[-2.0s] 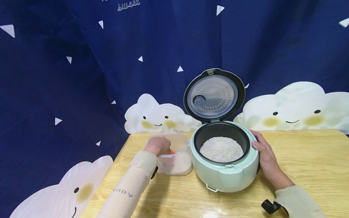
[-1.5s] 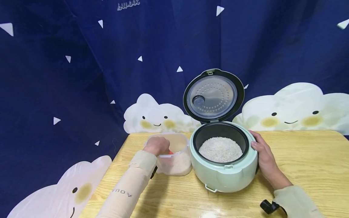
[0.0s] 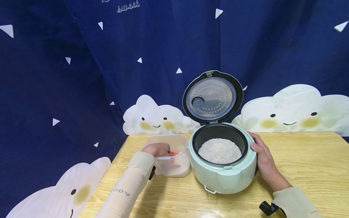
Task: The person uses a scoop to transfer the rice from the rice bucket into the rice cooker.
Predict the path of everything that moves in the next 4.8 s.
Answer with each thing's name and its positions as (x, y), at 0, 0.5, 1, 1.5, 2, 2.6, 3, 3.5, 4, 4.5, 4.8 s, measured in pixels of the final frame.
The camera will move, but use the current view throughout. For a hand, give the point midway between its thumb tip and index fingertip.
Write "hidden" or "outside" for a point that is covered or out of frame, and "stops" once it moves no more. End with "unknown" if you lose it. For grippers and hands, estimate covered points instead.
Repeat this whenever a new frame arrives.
pink plastic rice scoop: (173, 155) (175, 154) (176, 155) (176, 155) (176, 152) (175, 150) (174, 148) (174, 147) (173, 146) (172, 143) (172, 141)
left hand: (170, 158) (170, 157) (174, 157) (173, 157) (171, 155) (169, 151) (166, 151) (165, 151) (164, 150) (163, 147) (162, 144)

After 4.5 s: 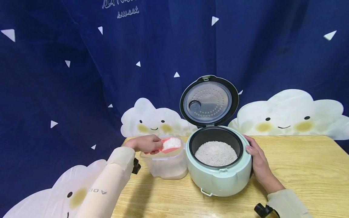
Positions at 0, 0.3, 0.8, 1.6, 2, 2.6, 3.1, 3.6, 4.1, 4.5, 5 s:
pink plastic rice scoop: (170, 145) (170, 143) (177, 137) (203, 142) (206, 141) (208, 138) (190, 134) (168, 135) (159, 142) (159, 146) (163, 151)
left hand: (160, 149) (160, 146) (167, 141) (192, 141) (198, 141) (197, 137) (179, 134) (157, 135) (150, 141) (151, 144) (156, 150)

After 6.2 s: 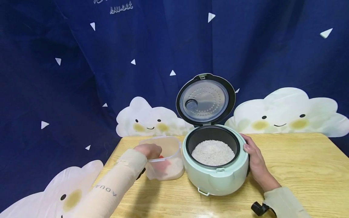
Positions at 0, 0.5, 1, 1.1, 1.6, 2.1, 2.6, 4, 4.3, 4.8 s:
pink plastic rice scoop: (162, 162) (167, 163) (169, 162) (170, 162) (170, 162) (169, 160) (169, 158) (167, 148) stops
left hand: (158, 160) (159, 162) (163, 162) (163, 162) (166, 164) (167, 162) (166, 160) (157, 151) stops

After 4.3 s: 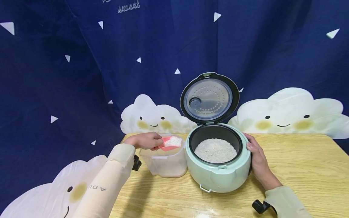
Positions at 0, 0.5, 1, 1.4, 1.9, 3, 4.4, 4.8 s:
pink plastic rice scoop: (170, 144) (170, 144) (169, 142) (174, 135) (190, 132) (207, 130) (146, 134) (122, 142)
left hand: (160, 146) (160, 146) (160, 144) (165, 138) (179, 133) (197, 135) (139, 142) (117, 151)

